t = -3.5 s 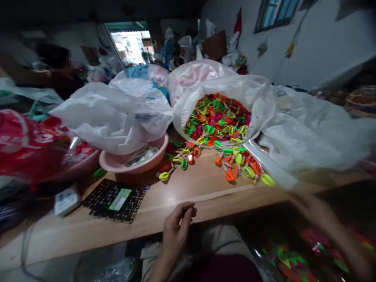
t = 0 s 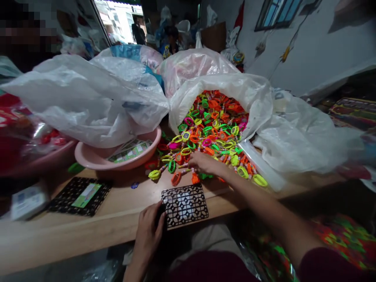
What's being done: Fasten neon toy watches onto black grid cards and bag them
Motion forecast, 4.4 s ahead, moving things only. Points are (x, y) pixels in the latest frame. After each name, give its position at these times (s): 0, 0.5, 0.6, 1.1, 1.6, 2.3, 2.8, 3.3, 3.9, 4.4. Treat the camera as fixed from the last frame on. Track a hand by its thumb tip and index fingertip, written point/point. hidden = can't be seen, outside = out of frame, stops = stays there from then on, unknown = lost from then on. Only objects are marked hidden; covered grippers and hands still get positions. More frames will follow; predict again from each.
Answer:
black grid card: (184, 205) (185, 210) (185, 211) (185, 211) (185, 212) (183, 214) (181, 210) stops
orange toy watch: (176, 179) (169, 180) (168, 182) (160, 193) (160, 197) (160, 199) (153, 199) (155, 198) (150, 202) (149, 201)
orange toy watch: hidden hidden hidden (173, 180) (169, 177) (163, 189) (156, 189) (158, 189) (153, 191) (153, 189)
yellow toy watch: (154, 175) (154, 175) (154, 175) (154, 175) (154, 175) (154, 175) (156, 172) (169, 188) (161, 196) (161, 194)
green toy watch: (172, 167) (172, 167) (172, 167) (172, 167) (172, 167) (172, 167) (172, 167) (172, 167) (168, 177) (164, 173)
left hand: (163, 213)/(162, 202) (163, 206)/(158, 191) (164, 206)/(158, 191) (164, 209)/(160, 197) (161, 207)/(163, 206) (160, 208)/(163, 203) (156, 207)/(158, 202) (157, 207)/(159, 202) (155, 208)/(156, 204) (155, 208)/(155, 205)
right hand: (194, 166)/(190, 169) (171, 187)/(167, 187) (165, 192)/(162, 192) (167, 196)/(161, 196) (174, 188)/(174, 183) (169, 198)/(162, 199) (165, 174)/(161, 175) (174, 199)/(164, 198) (177, 174)/(173, 175) (171, 181)/(171, 178)

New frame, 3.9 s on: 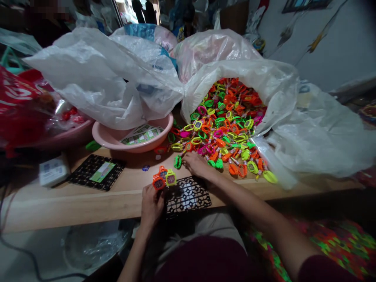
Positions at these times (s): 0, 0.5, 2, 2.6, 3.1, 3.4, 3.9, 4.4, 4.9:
black grid card: (187, 196) (187, 194) (184, 196) (185, 196) (183, 194) (183, 194) (180, 197) (182, 198) (178, 197)
orange toy watch: (159, 183) (158, 182) (158, 183) (155, 183) (152, 183) (151, 184) (152, 184) (149, 183) (152, 182)
orange toy watch: (163, 173) (162, 172) (162, 172) (159, 172) (155, 173) (155, 173) (155, 173) (152, 172) (155, 170)
yellow toy watch: (170, 179) (170, 177) (170, 177) (166, 178) (163, 178) (163, 178) (164, 178) (160, 178) (163, 176)
green toy watch: (177, 162) (174, 158) (175, 169) (171, 169) (168, 169) stops
pink toy watch: hidden hidden (191, 165) (179, 174) (175, 174) (175, 176) (176, 176) (172, 174) (175, 174)
green toy watch: (211, 164) (211, 164) (211, 164) (211, 164) (199, 155) (193, 163) (183, 167) stops
right hand: (186, 160)/(182, 161) (181, 166)/(180, 163) (185, 177)/(185, 176) (191, 175)/(188, 170) (205, 166)/(205, 163) (202, 166)/(201, 167) (185, 176)/(182, 177) (185, 175)/(182, 173) (187, 178)/(179, 176)

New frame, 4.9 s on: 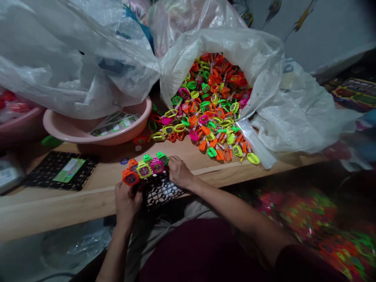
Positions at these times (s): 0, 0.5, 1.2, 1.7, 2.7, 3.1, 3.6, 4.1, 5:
orange toy watch: (131, 178) (126, 178) (128, 178) (126, 179) (126, 179) (129, 180) (119, 177) stops
orange toy watch: (133, 165) (128, 165) (129, 166) (129, 166) (129, 166) (130, 167) (122, 164) stops
yellow toy watch: (144, 170) (140, 170) (141, 170) (140, 172) (140, 172) (142, 172) (133, 170) stops
green toy watch: (147, 160) (143, 159) (143, 159) (143, 161) (143, 160) (146, 161) (136, 159) stops
pink toy watch: (157, 166) (153, 165) (154, 165) (154, 167) (153, 166) (156, 167) (147, 165) stops
green toy watch: (162, 159) (158, 157) (158, 157) (157, 157) (156, 156) (158, 157) (150, 156) stops
green toy watch: (211, 152) (211, 152) (170, 153) (165, 162) (165, 162) (167, 162) (159, 161) stops
orange toy watch: hidden hidden (191, 143) (191, 143) (177, 148) (175, 149) (165, 154) (166, 154) (163, 152)
pink toy watch: hidden hidden (186, 137) (186, 137) (186, 137) (186, 137) (188, 137) (178, 143) (170, 156)
left hand: (141, 184)/(140, 181) (140, 182)/(138, 181) (140, 183)/(139, 182) (140, 183)/(138, 181) (140, 182)/(138, 180) (141, 183)/(141, 181) (134, 181)/(133, 181) stops

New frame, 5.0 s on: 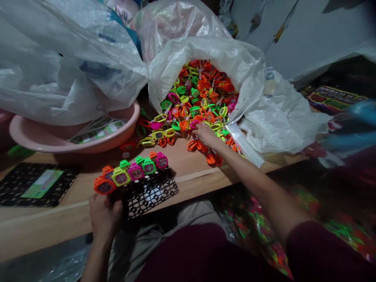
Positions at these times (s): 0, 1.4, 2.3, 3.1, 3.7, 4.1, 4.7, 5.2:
black grid card: (151, 194) (151, 187) (160, 178) (154, 183) (159, 179) (161, 180) (159, 177) (157, 182)
orange toy watch: (105, 186) (107, 181) (121, 179) (113, 178) (116, 181) (118, 180) (120, 181) (114, 181)
orange toy watch: (108, 173) (108, 168) (120, 167) (113, 167) (116, 170) (118, 170) (118, 169) (113, 169)
yellow toy watch: (120, 178) (122, 172) (134, 168) (128, 169) (130, 172) (132, 171) (133, 169) (127, 170)
green toy watch: (125, 165) (124, 160) (134, 158) (129, 159) (131, 160) (133, 161) (133, 159) (128, 159)
pink toy watch: (136, 172) (136, 166) (146, 162) (141, 163) (143, 163) (146, 164) (145, 162) (141, 163)
green toy watch: (140, 161) (138, 155) (147, 153) (142, 152) (145, 154) (147, 155) (146, 153) (141, 153)
green toy watch: (149, 167) (148, 161) (156, 157) (152, 157) (155, 158) (157, 158) (155, 156) (151, 156)
orange toy watch: (154, 157) (151, 150) (155, 148) (154, 147) (155, 148) (156, 149) (155, 147) (153, 147)
pink toy watch: (161, 162) (160, 154) (163, 151) (162, 150) (163, 152) (164, 152) (163, 150) (161, 149)
orange toy watch: (192, 146) (162, 145) (163, 143) (163, 142) (163, 143) (163, 145) (162, 142) (160, 141)
orange toy watch: (201, 147) (177, 144) (137, 184) (121, 191) (124, 193) (127, 194) (129, 194) (123, 194)
yellow toy watch: hidden hidden (192, 149) (198, 146) (140, 179) (137, 183) (132, 185) (130, 183)
left hand: (122, 190)/(120, 191) (122, 187)/(122, 189) (126, 188)/(130, 182) (125, 189)/(127, 190) (127, 192)/(130, 190) (128, 192)/(131, 190) (129, 192)/(131, 189) (128, 191)/(129, 191)
right hand: (195, 135)/(192, 137) (184, 141)/(180, 143) (141, 195)/(132, 192) (187, 151)/(188, 151) (140, 191)/(139, 189) (140, 191)/(137, 191) (146, 189)/(134, 189) (208, 142)/(204, 143)

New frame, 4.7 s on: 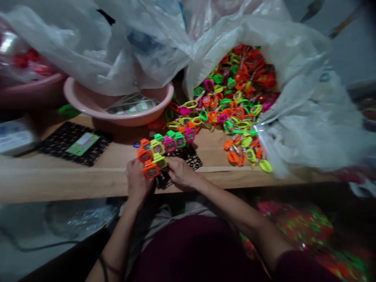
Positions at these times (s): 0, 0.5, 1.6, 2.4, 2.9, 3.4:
black grid card: (179, 161) (177, 165) (175, 168) (177, 166) (177, 167) (175, 169)
yellow toy watch: (160, 162) (157, 160) (158, 161) (154, 157) stops
orange toy watch: (229, 145) (228, 142) (181, 148) (163, 161) stops
orange toy watch: (233, 157) (233, 157) (233, 157) (213, 149) (197, 143) (174, 155)
right hand: (168, 169)/(158, 167) (234, 138)/(228, 138) (170, 165)/(169, 163) (214, 149)/(211, 149) (202, 153)/(197, 152) (180, 163)/(168, 158)

